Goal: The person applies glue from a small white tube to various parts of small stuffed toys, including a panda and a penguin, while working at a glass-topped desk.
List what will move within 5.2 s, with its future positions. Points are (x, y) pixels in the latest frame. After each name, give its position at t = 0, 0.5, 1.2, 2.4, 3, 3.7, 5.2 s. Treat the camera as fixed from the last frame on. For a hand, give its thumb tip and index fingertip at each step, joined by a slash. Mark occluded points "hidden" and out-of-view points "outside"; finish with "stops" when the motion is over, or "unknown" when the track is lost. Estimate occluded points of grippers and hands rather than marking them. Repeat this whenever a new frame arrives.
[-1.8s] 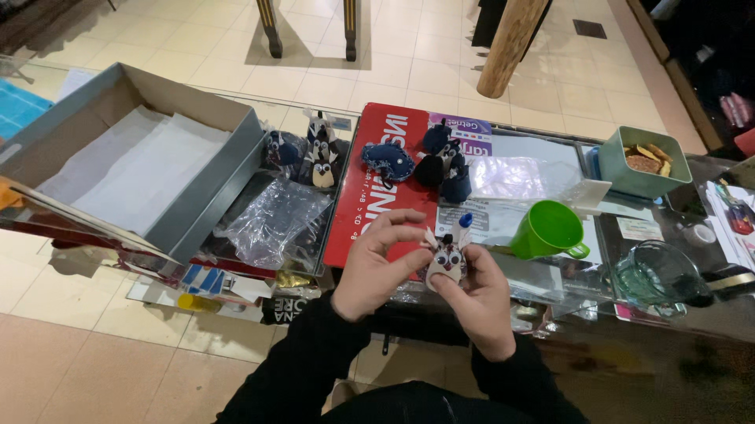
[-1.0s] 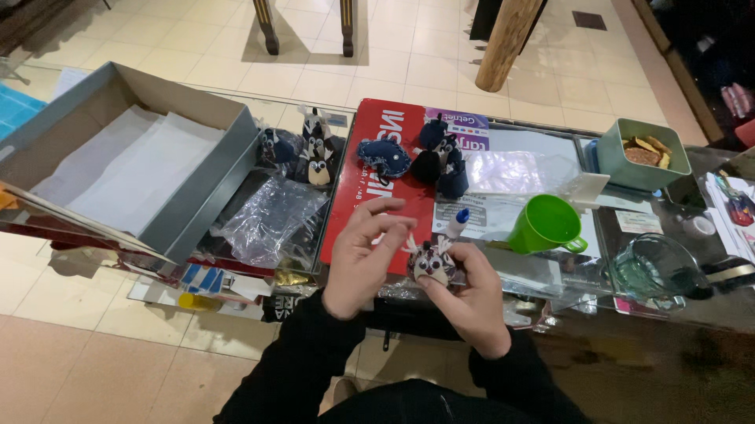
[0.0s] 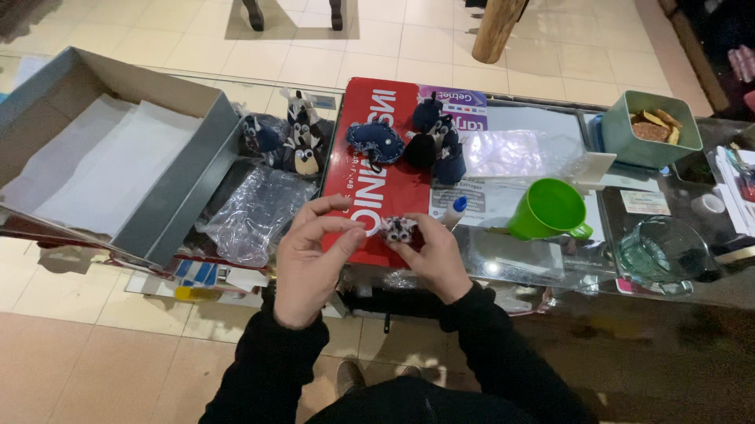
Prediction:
white glue bottle with blue tip: (454, 213) (454, 213) (451, 250) (434, 241) (438, 236) (441, 234) (451, 247)
left hand: (363, 232)/(361, 224) (367, 266)/(367, 258) (366, 255)/(401, 254) (370, 248)/(406, 249) (372, 245)/(406, 247) stops
right hand: (391, 247)/(405, 215) (448, 226)/(474, 209) (439, 265)/(455, 228) (424, 228)/(438, 223) (425, 226)/(440, 219) (430, 223)/(445, 219) (444, 235)/(455, 228)

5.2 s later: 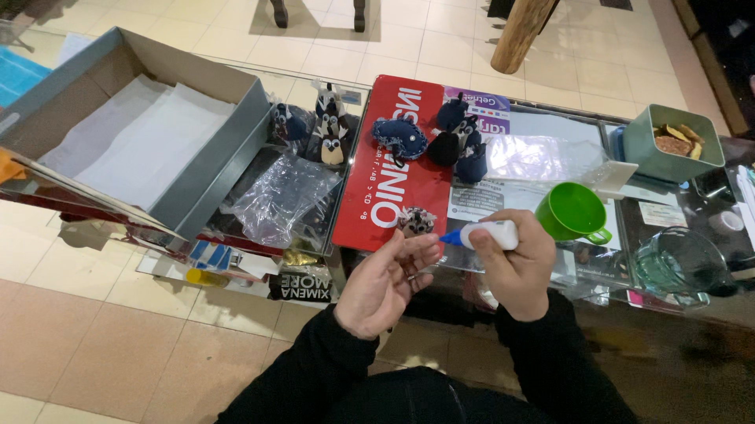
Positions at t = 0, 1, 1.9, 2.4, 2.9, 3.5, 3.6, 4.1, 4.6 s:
maroon patterned stuffed owl toy: (416, 221) (416, 221) (416, 221) (416, 221) (418, 222) (422, 239) (420, 241) (413, 252) (410, 263)
white glue bottle with blue tip: (485, 236) (478, 228) (494, 247) (482, 214) stops
left hand: (398, 231)/(434, 236) (398, 231)/(433, 235) (408, 245)/(415, 242) (390, 239)/(388, 236) (391, 229)/(383, 214) (404, 229)/(398, 212) (405, 229)/(399, 213) (385, 222)/(393, 226) (379, 209)/(397, 224)
right hand: (472, 227)/(482, 222) (467, 218)/(478, 216) (481, 256)/(476, 241) (468, 223)/(486, 211) (403, 248)/(433, 213) (399, 255)/(410, 241) (398, 258)/(409, 244) (394, 267)/(412, 259) (390, 280)/(410, 271)

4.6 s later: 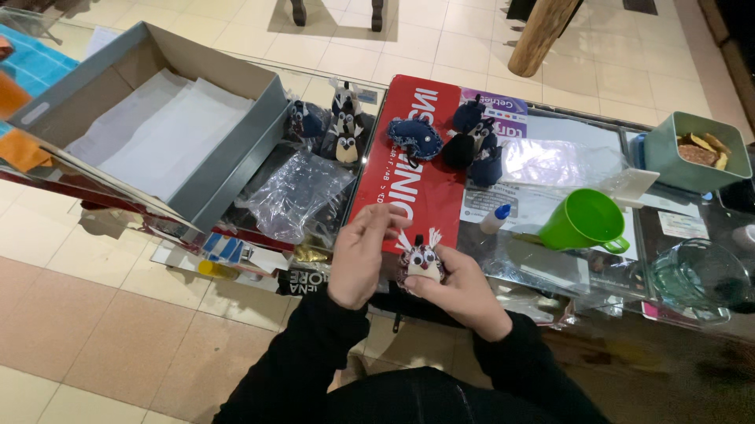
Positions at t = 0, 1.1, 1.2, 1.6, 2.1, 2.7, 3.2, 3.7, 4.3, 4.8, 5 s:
maroon patterned stuffed owl toy: (421, 264) (425, 287) (425, 288) (427, 275) (422, 279) (435, 329) (435, 344) (434, 335) (438, 337) stops
left hand: (391, 209)/(409, 224) (411, 267)/(412, 254) (409, 264)/(410, 255) (393, 253)/(393, 238) (392, 233)/(408, 241) (421, 282)/(443, 271) (417, 289)/(411, 276) (418, 296)/(434, 279) (422, 299)/(436, 265) (421, 291)/(419, 267) (419, 293)/(441, 268)
right hand: (400, 280)/(420, 272) (418, 301)/(414, 284) (419, 302)/(414, 286) (411, 291)/(419, 273) (405, 294)/(425, 278) (447, 346)/(427, 337) (456, 356)/(425, 344) (438, 354)/(423, 332) (442, 359)/(428, 339) stops

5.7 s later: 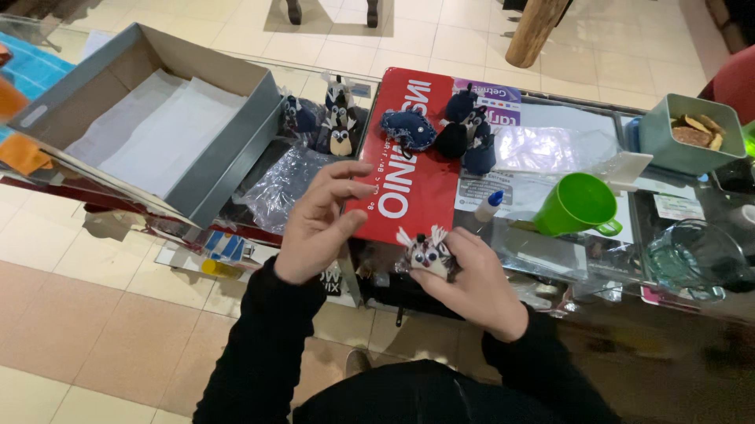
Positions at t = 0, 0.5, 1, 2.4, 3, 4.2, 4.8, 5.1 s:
maroon patterned stuffed owl toy: (429, 259) (430, 245) (432, 243) (419, 263) (418, 263) (397, 96) (390, 99) (388, 96)
left hand: (376, 223)/(378, 197) (416, 229)/(412, 215) (402, 215)/(413, 216) (385, 238)/(405, 239) (371, 229)/(366, 202) (265, 246)/(248, 219) (304, 238)/(288, 205) (328, 231)/(317, 198)
right hand: (407, 278)/(431, 260) (409, 252)/(439, 245) (412, 254)/(436, 246) (410, 282)/(407, 264) (405, 285)/(400, 263) (378, 105)/(398, 103) (377, 106)/(407, 91) (413, 120)/(411, 106)

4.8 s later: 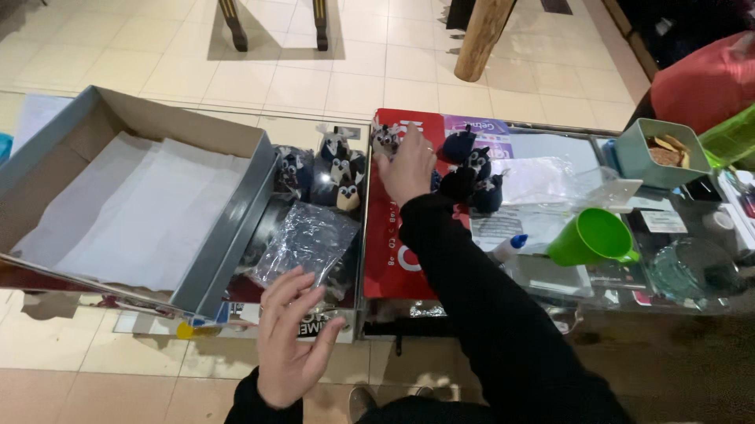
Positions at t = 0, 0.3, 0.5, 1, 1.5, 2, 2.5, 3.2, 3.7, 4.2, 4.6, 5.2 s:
black stuffed penguin toy: (457, 185) (455, 185) (454, 185) (439, 229) (446, 265) (441, 269) (461, 278) (465, 291) (472, 300) stops
left hand: (342, 319)/(323, 288) (371, 311)/(358, 279) (382, 316)/(368, 285) (400, 321)/(385, 289) (444, 305)/(415, 262) (449, 283)/(406, 236) (453, 280)/(442, 258) (444, 274)/(447, 272) (468, 281)/(457, 268) (449, 257)/(451, 255) (469, 264)/(465, 266) (469, 269)/(460, 270)
right hand: (377, 153)/(406, 136) (420, 166)/(415, 152) (446, 164)/(448, 161) (443, 218)/(457, 217) (446, 284)/(467, 252) (437, 281)/(446, 251) (449, 286)/(468, 271) (452, 299)/(473, 277) (454, 307)/(476, 288) (460, 305)/(485, 287) (460, 305)/(486, 288) (450, 306)/(468, 269)

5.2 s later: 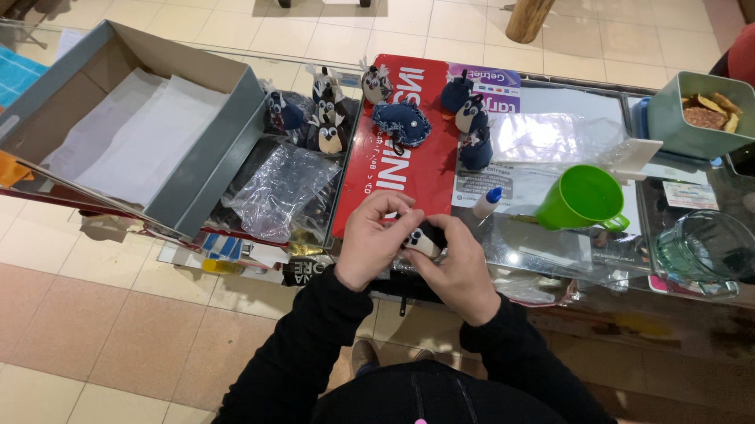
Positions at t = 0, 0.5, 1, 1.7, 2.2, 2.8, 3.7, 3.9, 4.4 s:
white glue bottle with blue tip: (486, 204) (486, 204) (486, 204) (486, 204) (486, 204) (481, 214) (464, 211) stops
black stuffed penguin toy: (425, 240) (426, 241) (426, 239) (424, 224) (423, 211) stops
left hand: (421, 214)/(414, 215) (422, 214)/(418, 218) (410, 203)/(415, 205) (370, 189)/(400, 196) (334, 194)/(389, 191) (343, 222)/(410, 223) (367, 218)/(431, 227) (370, 217)/(432, 227) (374, 216)/(433, 226)
right hand: (406, 252)/(429, 217) (408, 254)/(429, 221) (409, 253)/(433, 221) (413, 234)/(430, 210) (416, 239)/(454, 208) (469, 217)/(486, 201) (454, 210)/(465, 196) (450, 210)/(464, 197) (448, 208)/(461, 202)

